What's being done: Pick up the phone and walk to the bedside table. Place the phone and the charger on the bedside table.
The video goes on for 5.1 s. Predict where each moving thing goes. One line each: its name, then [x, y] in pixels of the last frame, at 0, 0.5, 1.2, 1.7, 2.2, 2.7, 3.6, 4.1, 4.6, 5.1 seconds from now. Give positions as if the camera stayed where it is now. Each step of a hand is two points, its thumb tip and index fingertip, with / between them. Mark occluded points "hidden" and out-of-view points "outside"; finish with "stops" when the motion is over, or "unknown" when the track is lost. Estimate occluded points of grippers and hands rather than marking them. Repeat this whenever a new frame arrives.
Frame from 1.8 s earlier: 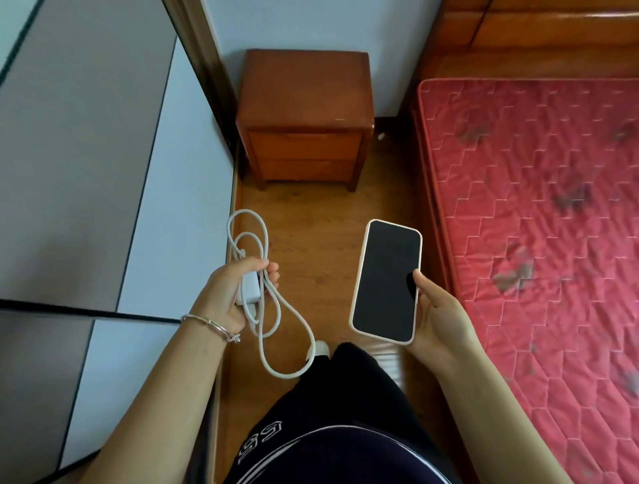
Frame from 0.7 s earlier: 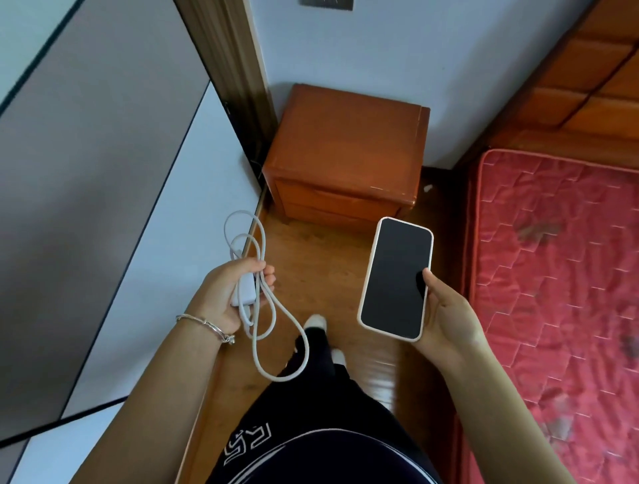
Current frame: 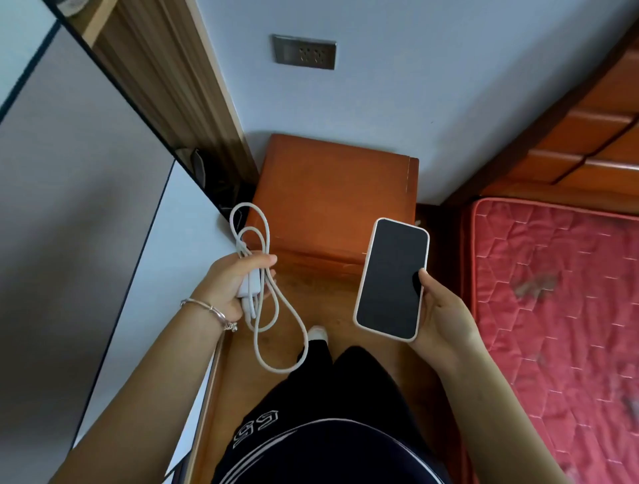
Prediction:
smartphone in a white case: [392, 279] [392, 210] [381, 161] [360, 198] [353, 203] stops
white charger with cable: [256, 284] [279, 206] [297, 174] [310, 197] [311, 207] [315, 207] [315, 210] [315, 213] [317, 209] [322, 209]
left hand: [274, 258]/[270, 259] [293, 183]/[289, 183] [308, 158]/[302, 157] [318, 186]/[314, 185] [317, 200]/[314, 197] [321, 199]/[317, 197] stops
right hand: [416, 273]/[389, 268] [414, 197]/[390, 197] [397, 152]/[384, 154] [367, 192]/[362, 193] [360, 197]/[356, 199] [359, 198]/[355, 197] [365, 204]/[362, 202] [368, 206]/[364, 202] [337, 202]/[332, 204] [334, 211]/[331, 212]

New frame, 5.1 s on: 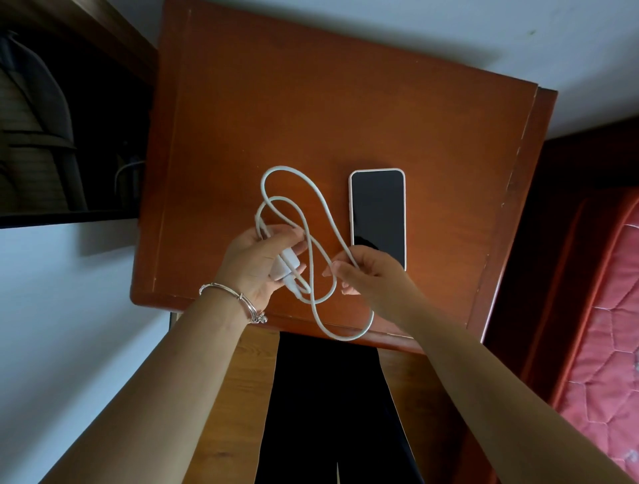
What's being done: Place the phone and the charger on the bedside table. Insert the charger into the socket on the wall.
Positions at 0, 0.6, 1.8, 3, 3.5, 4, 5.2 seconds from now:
white charger with cable: [303, 257] [310, 238] [322, 235] hidden hidden hidden outside
left hand: [303, 234]/[295, 229] [284, 234]/[269, 232] [269, 228]/[279, 234] unknown
right hand: [331, 262]/[325, 273] [372, 244]/[357, 256] [351, 260]/[339, 267] unknown

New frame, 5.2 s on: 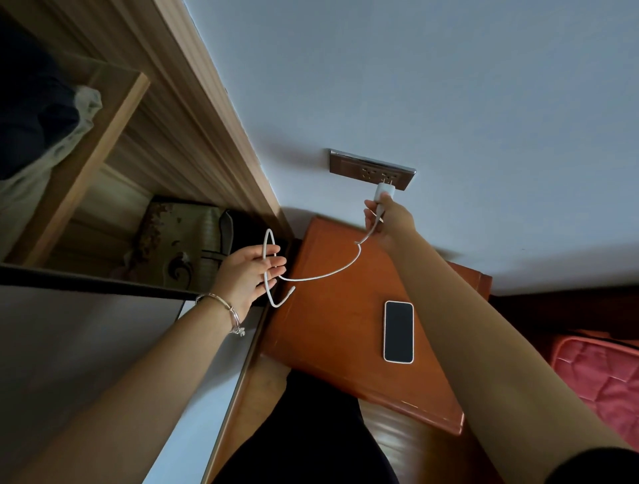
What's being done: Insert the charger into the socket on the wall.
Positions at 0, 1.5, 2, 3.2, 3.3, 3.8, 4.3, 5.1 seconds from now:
white charger with cable: [323, 275] [329, 264] [329, 258] [329, 245] [327, 242] [325, 258] [321, 256] [356, 380]
left hand: [270, 263]/[280, 250] [279, 257]/[287, 245] [277, 256]/[285, 243] [280, 238]/[287, 224] [277, 236]/[285, 223] [274, 249]/[281, 235] [267, 267]/[275, 254] [263, 334]/[272, 329]
right hand: [380, 196]/[370, 203] [386, 193]/[376, 200] [389, 178]/[386, 182] [383, 183]/[376, 190] [383, 182]/[376, 190] [385, 185]/[372, 196] [380, 199]/[367, 211] [386, 319]/[375, 320]

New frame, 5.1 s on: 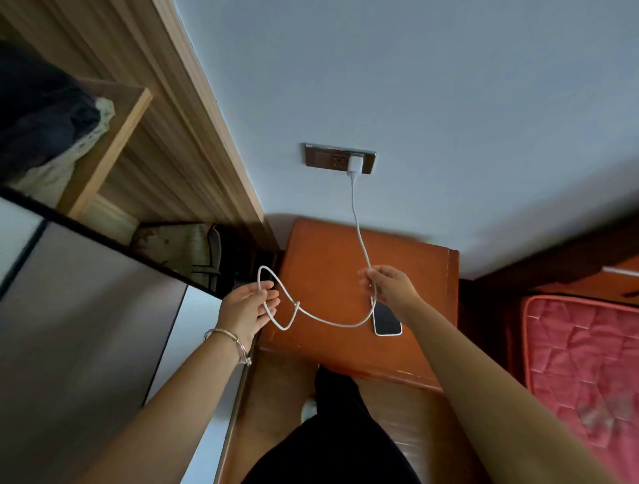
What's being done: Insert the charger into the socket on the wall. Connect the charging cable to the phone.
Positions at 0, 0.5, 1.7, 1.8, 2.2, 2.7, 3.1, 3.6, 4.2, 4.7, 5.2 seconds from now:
white charger with cable: [349, 324] [384, 388] [415, 390] [409, 384] [313, 369] [284, 325] [315, 309] [326, 306] [332, 297] stops
left hand: [264, 293]/[273, 286] [285, 354]/[295, 346] [367, 438]/[372, 424] [368, 432]/[374, 422] [333, 404]/[339, 401] [303, 353]/[311, 351] [330, 335]/[329, 335] [338, 331]/[334, 331] [354, 310]/[354, 309] [368, 315]/[370, 310] [377, 311]/[379, 305]
right hand: [369, 273]/[360, 277] [415, 349]/[404, 349] [461, 409]/[454, 408] [479, 397]/[470, 393] [527, 375]/[508, 368] [485, 334]/[475, 330] [452, 327]/[442, 328] [418, 317]/[410, 318] [413, 308]/[406, 309] [410, 308]/[403, 308] [411, 307]/[401, 307]

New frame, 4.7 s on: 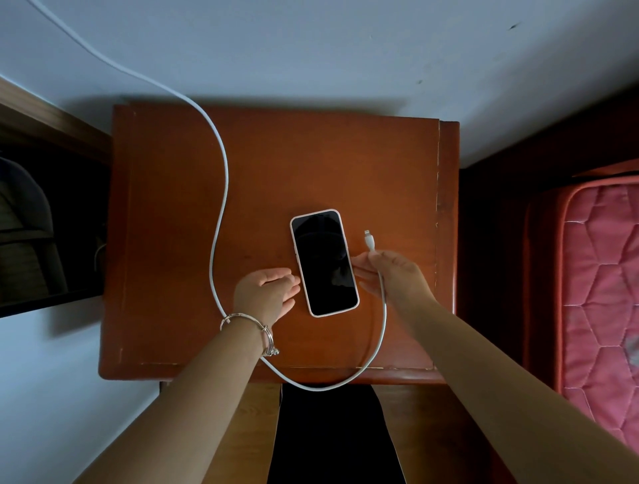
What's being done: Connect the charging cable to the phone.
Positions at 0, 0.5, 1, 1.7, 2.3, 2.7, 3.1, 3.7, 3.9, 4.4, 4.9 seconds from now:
smartphone in a white case: [324, 263] [323, 264] [289, 248] [281, 238] [285, 241] [292, 243] [300, 251] [315, 273] [325, 272] [328, 270] [330, 262]
white charger with cable: [212, 264] [212, 266] [211, 264] [212, 261] [211, 263] [210, 266] [210, 270] [208, 278] stops
left hand: [292, 283]/[294, 273] [305, 275]/[307, 266] [273, 269]/[274, 259] [270, 262]/[271, 254] [272, 268]/[273, 256] [278, 270]/[276, 259] [282, 277]/[281, 262] [290, 292]/[293, 278] [296, 292]/[302, 276] [300, 289]/[305, 272] [300, 275]/[305, 262]
right hand: [370, 254]/[355, 259] [371, 252]/[352, 258] [366, 261]/[352, 285] [335, 288]/[325, 319] [334, 293]/[324, 324] [338, 300]/[332, 333] [334, 313]/[327, 343] [358, 271]/[347, 260] [356, 271]/[350, 260] [359, 271]/[353, 260] [364, 255]/[356, 251]

